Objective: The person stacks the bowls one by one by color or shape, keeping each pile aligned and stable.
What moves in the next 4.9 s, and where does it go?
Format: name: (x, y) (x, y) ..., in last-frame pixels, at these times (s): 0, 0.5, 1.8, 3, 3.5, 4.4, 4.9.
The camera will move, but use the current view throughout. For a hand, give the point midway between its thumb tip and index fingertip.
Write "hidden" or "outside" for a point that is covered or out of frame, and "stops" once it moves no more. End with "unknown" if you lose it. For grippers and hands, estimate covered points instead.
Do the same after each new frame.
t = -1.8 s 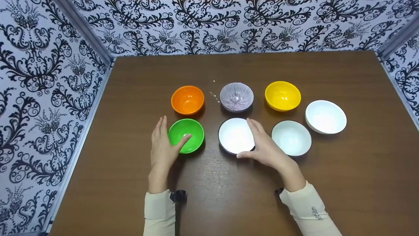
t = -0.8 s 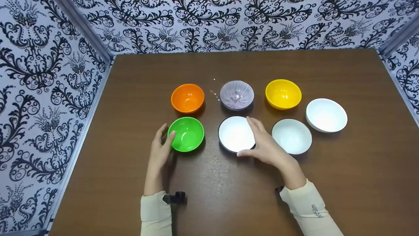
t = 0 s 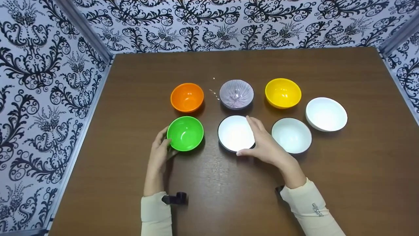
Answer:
green plastic bowl: (185, 134) (185, 134) (197, 126) (222, 127) (229, 128) (236, 130) (236, 131)
left hand: (171, 136) (171, 136) (183, 129) (207, 125) (212, 126) (225, 129) (227, 134)

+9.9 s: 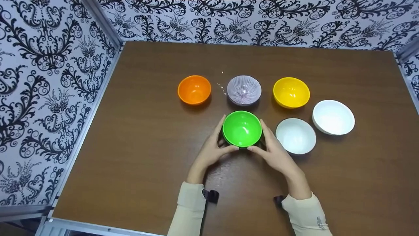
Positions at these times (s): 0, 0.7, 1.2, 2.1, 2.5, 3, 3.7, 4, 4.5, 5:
left hand: (233, 133) (233, 133) (233, 132) (216, 117) (208, 111) (198, 99) (186, 94) (186, 94) (185, 95) (183, 96)

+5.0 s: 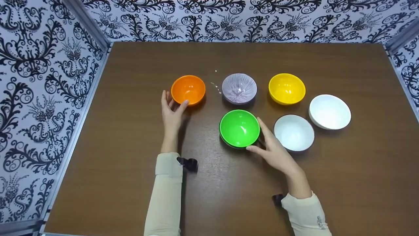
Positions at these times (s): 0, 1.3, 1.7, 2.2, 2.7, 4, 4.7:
orange plastic bowl: (188, 90) (188, 90) (188, 91) (189, 94) (190, 96) (202, 99) (212, 99)
left hand: (177, 97) (178, 97) (178, 98) (178, 100) (179, 102) (189, 104) (198, 103)

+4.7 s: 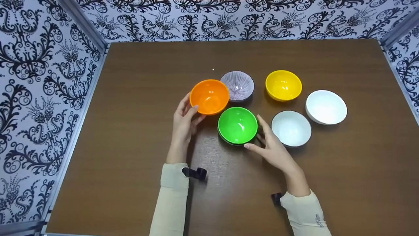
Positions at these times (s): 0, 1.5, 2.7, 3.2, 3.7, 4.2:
orange plastic bowl: (209, 97) (229, 107) (239, 114) (240, 117) (239, 121) (239, 122)
left hand: (196, 101) (213, 108) (226, 117) (227, 121) (226, 124) (226, 126)
right hand: (253, 131) (251, 117) (253, 121) (253, 124) (251, 127) (250, 128)

